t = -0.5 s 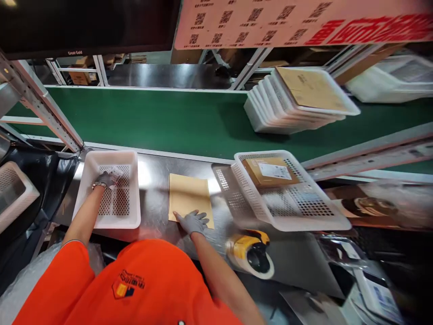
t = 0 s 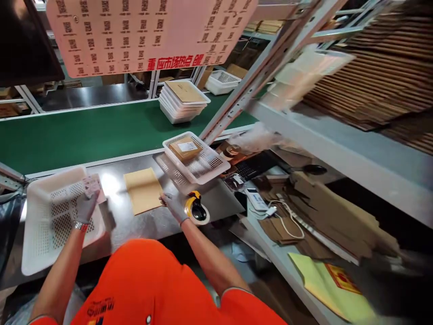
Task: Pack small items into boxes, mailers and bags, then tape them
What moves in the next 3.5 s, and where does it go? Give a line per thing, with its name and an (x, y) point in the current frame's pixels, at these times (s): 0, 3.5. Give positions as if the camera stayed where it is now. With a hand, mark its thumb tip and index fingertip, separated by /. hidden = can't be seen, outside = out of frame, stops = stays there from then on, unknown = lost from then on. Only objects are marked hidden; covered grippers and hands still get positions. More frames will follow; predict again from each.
small pink packet: (93, 187) (180, 210)
left hand: (98, 191)/(98, 194) (171, 229)/(178, 230)
right hand: (157, 190)/(157, 194) (178, 217)/(177, 220)

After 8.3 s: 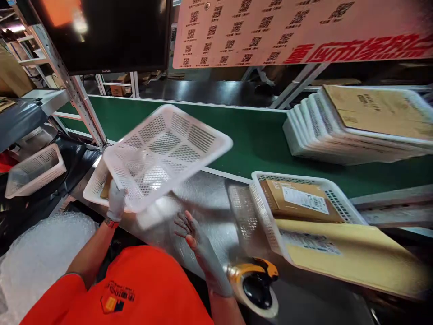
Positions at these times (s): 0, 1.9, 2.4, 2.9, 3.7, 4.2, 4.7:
small brown cardboard box: (106, 188) (121, 189) (117, 177) (113, 163) (219, 249) (207, 245) (192, 237)

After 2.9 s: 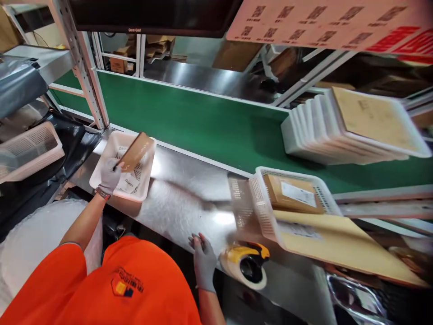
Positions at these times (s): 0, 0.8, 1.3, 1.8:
small brown cardboard box: (135, 152) (245, 245) (230, 239) (209, 230)
left hand: (121, 162)/(122, 163) (208, 226)/(198, 214) unknown
right hand: (194, 236)/(198, 233) (245, 235)/(233, 235) (230, 231)/(218, 219) (203, 221)/(202, 212)

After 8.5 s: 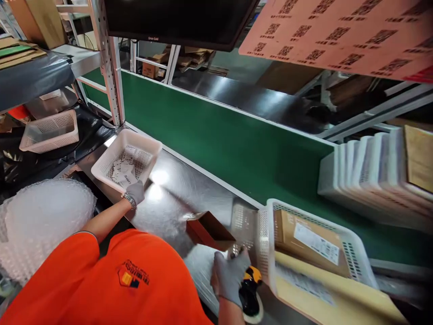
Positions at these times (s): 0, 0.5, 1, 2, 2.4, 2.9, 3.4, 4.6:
white perforated plastic basket: (127, 162) (141, 179) stops
pink and white packets: (123, 172) (141, 191) (143, 191) (144, 181) (143, 185) (126, 178) (118, 182) (119, 183)
left hand: (143, 192)/(140, 185) (156, 225)/(156, 223) (131, 190)/(132, 186) (137, 182)/(134, 184) (143, 181)/(146, 190) (124, 173)/(118, 182) (115, 177)/(115, 181) (116, 179)/(115, 185)

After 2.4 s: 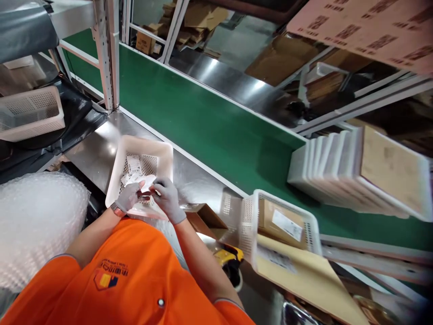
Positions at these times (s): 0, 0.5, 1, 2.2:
pink and white packets: (145, 183) (125, 175) (116, 179) (117, 180)
left hand: (145, 178)/(147, 187) (123, 170)/(117, 180) (113, 174)/(113, 178) (113, 175)/(112, 181)
right hand: (153, 189)/(149, 190) (146, 194)/(148, 182) (148, 181)/(152, 182) (134, 200)/(135, 197)

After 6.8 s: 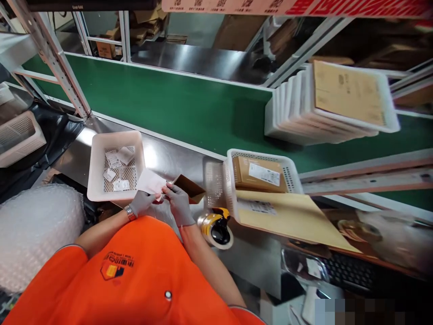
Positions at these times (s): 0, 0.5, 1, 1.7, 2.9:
pink and white packets: (151, 182) (148, 179) (152, 178) (163, 192) (184, 207)
left hand: (164, 193)/(160, 194) (163, 188)/(161, 190) (167, 194)/(162, 199) (167, 185)/(156, 190) (187, 193)/(178, 200)
right hand: (162, 186)/(163, 185) (159, 182)/(160, 182) (160, 186)/(159, 179) (173, 190)/(172, 182) (227, 208)/(218, 209)

